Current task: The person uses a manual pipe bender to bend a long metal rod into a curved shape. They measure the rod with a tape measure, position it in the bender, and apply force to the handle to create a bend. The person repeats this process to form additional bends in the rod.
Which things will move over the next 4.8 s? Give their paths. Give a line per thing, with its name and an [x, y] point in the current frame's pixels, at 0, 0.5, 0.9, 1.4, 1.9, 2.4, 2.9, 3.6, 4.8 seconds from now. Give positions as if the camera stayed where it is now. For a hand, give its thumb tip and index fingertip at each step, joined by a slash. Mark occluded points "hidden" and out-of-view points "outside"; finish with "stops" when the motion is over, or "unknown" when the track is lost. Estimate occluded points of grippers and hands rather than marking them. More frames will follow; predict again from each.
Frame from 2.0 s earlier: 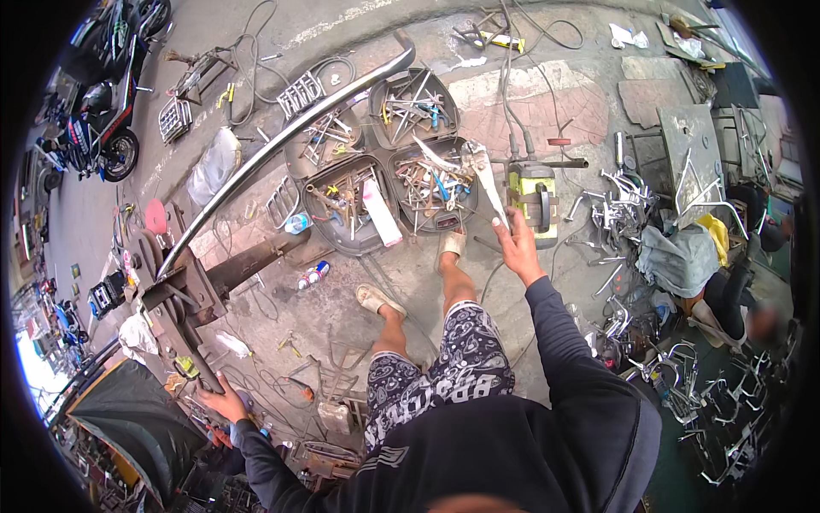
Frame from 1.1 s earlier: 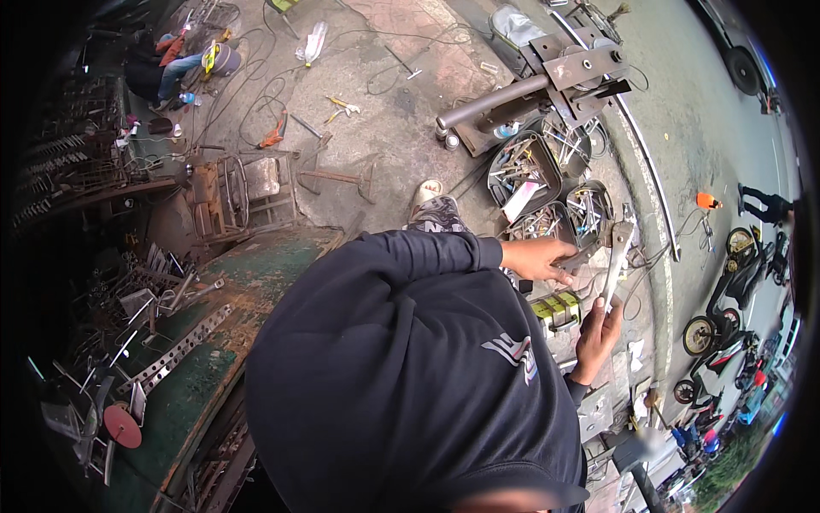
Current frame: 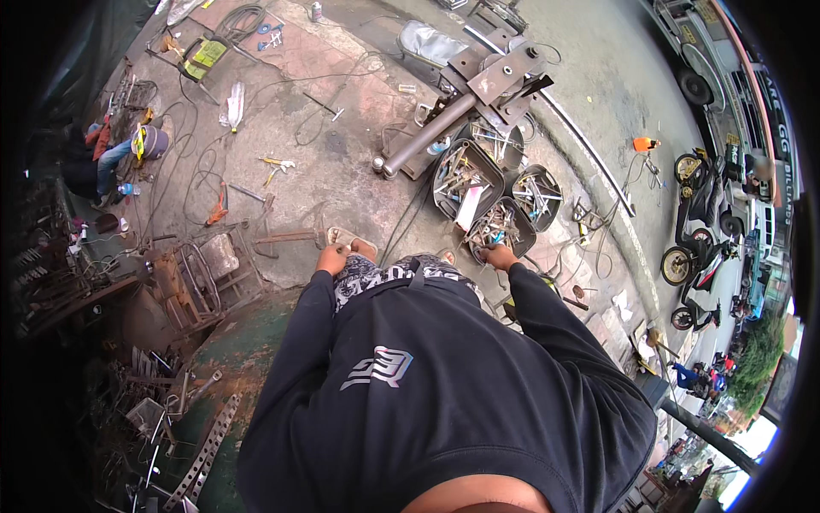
yellow-handled locking pliers: [275, 167] [275, 167] [275, 167] [288, 178] [267, 159] [239, 157] [263, 101] [347, 22] [606, 45]
left hand: [349, 245]/[343, 246] [298, 245]/[301, 252] [288, 198]/[281, 194] [296, 187]/[295, 194] [281, 184]/[287, 191] [254, 168]/[269, 178] [231, 146]/[233, 130] [335, 45]/[340, 38] [585, 39]/[604, 53]
right hand: [481, 250]/[481, 251] [300, 189]/[303, 191] [301, 200]/[307, 198] [303, 186]/[308, 188] [283, 143]/[271, 165] [233, 140]/[237, 143] [245, 96]/[259, 89] [311, 17]/[385, 3] [611, 42]/[646, 55]

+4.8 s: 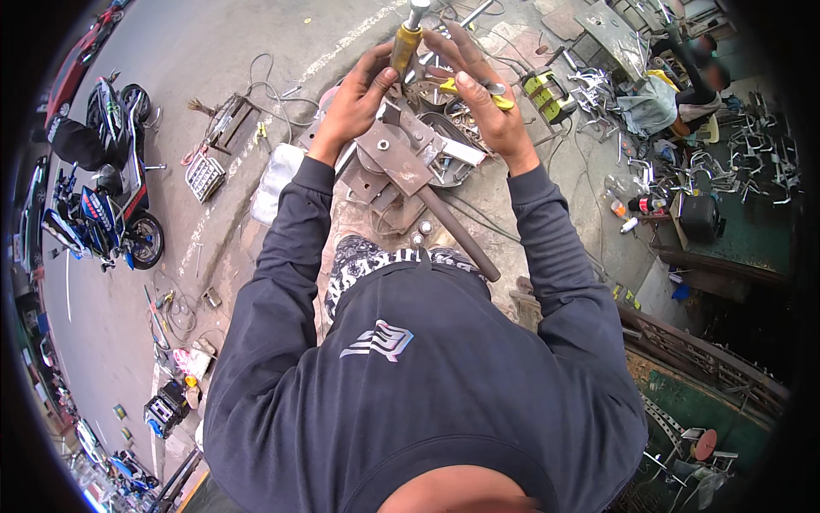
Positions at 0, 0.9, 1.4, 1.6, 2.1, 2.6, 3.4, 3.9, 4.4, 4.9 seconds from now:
yellow-handled locking pliers: [416, 58] [395, 62] [383, 33] [356, 63] [340, 113] [357, 148] [352, 149] [346, 141] [356, 120] [359, 113]
left hand: [392, 73]/[396, 50] [392, 84]/[396, 68] [374, 53]/[393, 35] [346, 68]/[364, 53] [333, 107]/[336, 101] [343, 122]/[338, 121] [337, 117]/[332, 121] [330, 110]/[329, 114] [343, 96]/[340, 98] [352, 89]/[348, 91]
right hand: [465, 78]/[456, 27] [410, 61]/[399, 47] [438, 41]/[445, 26] [405, 77]/[415, 65] [401, 111]/[406, 108] [411, 137]/[411, 167] [396, 142]/[403, 175] [394, 130]/[395, 168] [406, 114]/[420, 129] [399, 103]/[412, 113]

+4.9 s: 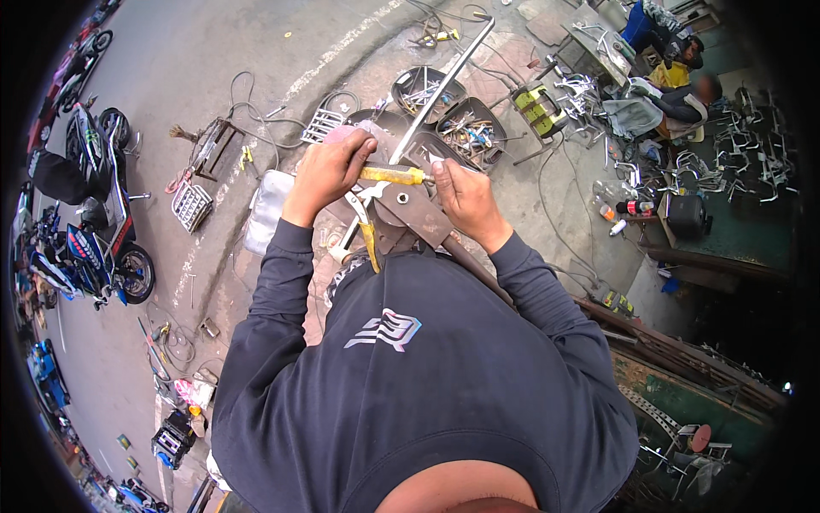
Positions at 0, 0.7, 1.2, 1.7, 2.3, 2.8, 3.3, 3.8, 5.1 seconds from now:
yellow-handled locking pliers: [384, 180] [423, 106] [420, 118] [403, 116] [395, 112] [391, 118] [399, 123] [419, 137] [423, 94]
left hand: [371, 146]/[364, 147] [406, 89]/[412, 104] [394, 99]/[405, 117] [380, 102]/[389, 107] [381, 85]/[390, 70] [378, 77]/[356, 80] [378, 98]/[379, 87] [404, 106]/[393, 101] [376, 68]/[381, 65]
right hand: [429, 169]/[436, 173] [482, 144]/[459, 103] [444, 170]/[442, 102] [411, 141]/[402, 83] [415, 134]/[397, 78] [405, 158]/[387, 84] [414, 156]/[388, 92] [422, 176]/[409, 105] [396, 109]/[468, 58]

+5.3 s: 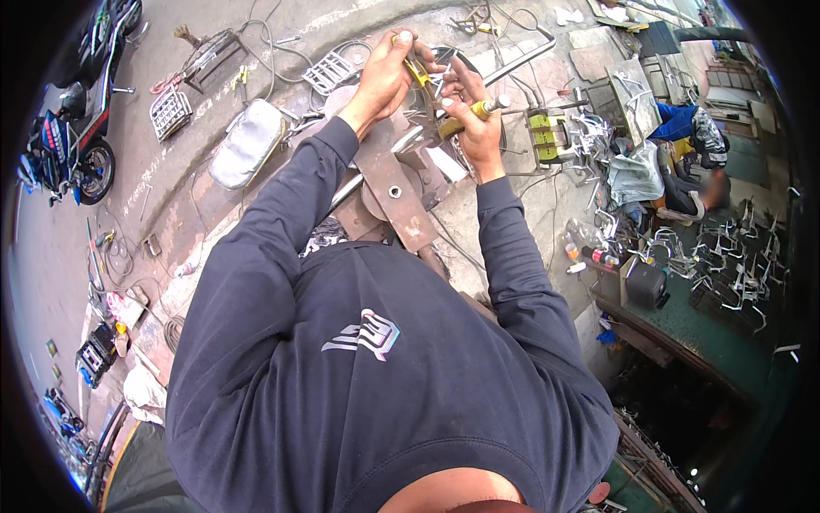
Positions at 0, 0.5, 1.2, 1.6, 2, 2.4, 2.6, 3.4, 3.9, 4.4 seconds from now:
yellow-handled locking pliers: [442, 105] [423, 107] [408, 100] [409, 97] [424, 118] [422, 124] [423, 117] [412, 103] [420, 123] [418, 125]
left hand: [398, 35]/[412, 36] [388, 43]/[402, 44] [383, 42]/[397, 37] [392, 49]/[393, 33] [436, 94]/[438, 73] [442, 71]/[407, 72] [421, 76]/[389, 75] [354, 139]/[349, 123] [437, 80]/[412, 69] [438, 70]/[410, 59]
right hand: [443, 101]/[462, 55] [438, 105]/[411, 54] [407, 103]/[386, 60] [413, 93]/[388, 57] [406, 116]/[393, 90] [402, 112]/[392, 50] [404, 95]/[390, 46] [407, 96]/[388, 50] [401, 110]/[391, 83] [410, 100]/[395, 84]

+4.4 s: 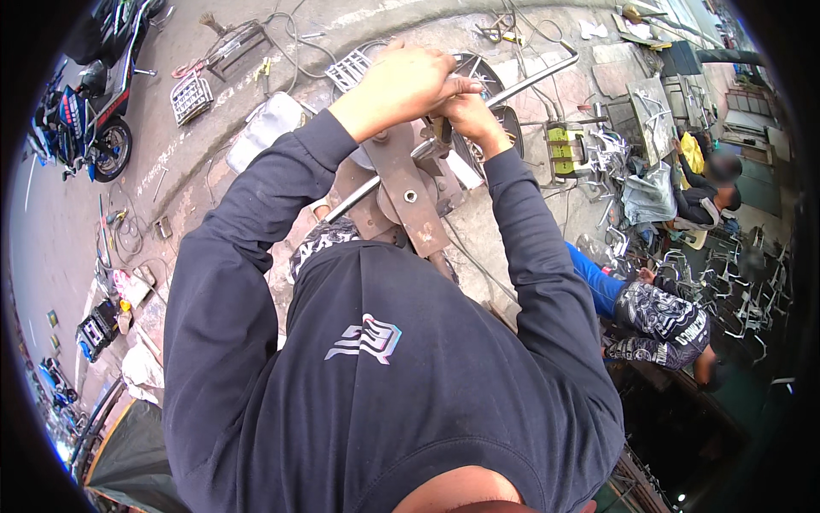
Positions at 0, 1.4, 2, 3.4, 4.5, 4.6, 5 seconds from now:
yellow-handled locking pliers: [438, 132] [444, 130] [443, 138] [435, 111] stops
left hand: [461, 79]/[434, 66] [465, 112]/[463, 90] [469, 95]/[436, 83] [364, 176]/[348, 162] [371, 196]/[364, 178] stops
right hand: [432, 106]/[418, 90] [432, 123]/[426, 102] [423, 104]/[420, 63] stops

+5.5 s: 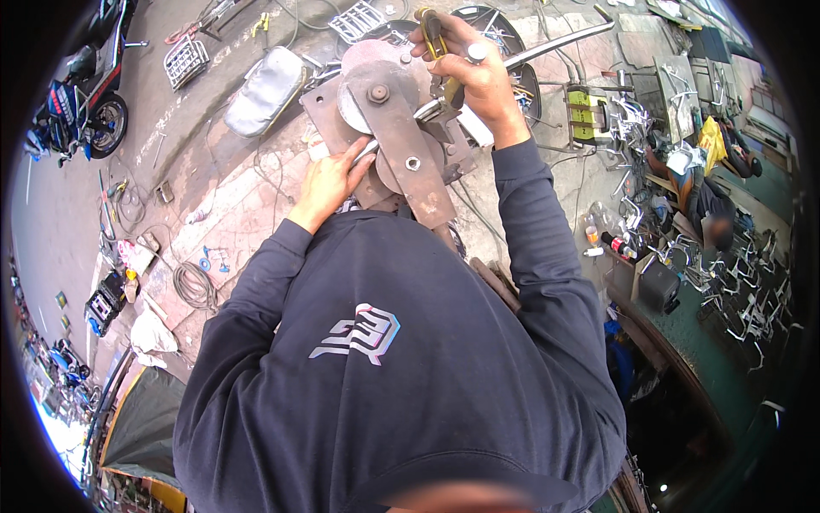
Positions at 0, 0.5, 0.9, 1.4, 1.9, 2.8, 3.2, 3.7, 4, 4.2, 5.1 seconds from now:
yellow-handled locking pliers: [443, 72] [451, 74] [450, 74] [451, 74] [444, 69] [453, 74] [461, 85] stops
long metal rod: [512, 62] [519, 60] [519, 61] [517, 58] [516, 58] [521, 58] [522, 56] [539, 50] [517, 59] [522, 59] [483, 83]
pipe bender lever handle: [441, 227] [441, 227] [441, 227] [441, 227] [441, 227] [441, 227] [441, 227] [441, 227] [441, 227] [441, 227] [427, 243]
right hand: [438, 65]/[422, 21] [433, 55]/[432, 28] [444, 65]/[433, 25] [449, 71]/[437, 22] [459, 85]/[434, 15] [446, 65]/[433, 30] [451, 60]/[443, 50] [479, 73]/[494, 23] [545, 158]/[557, 124] [508, 260]/[500, 262] [463, 300]/[447, 298]

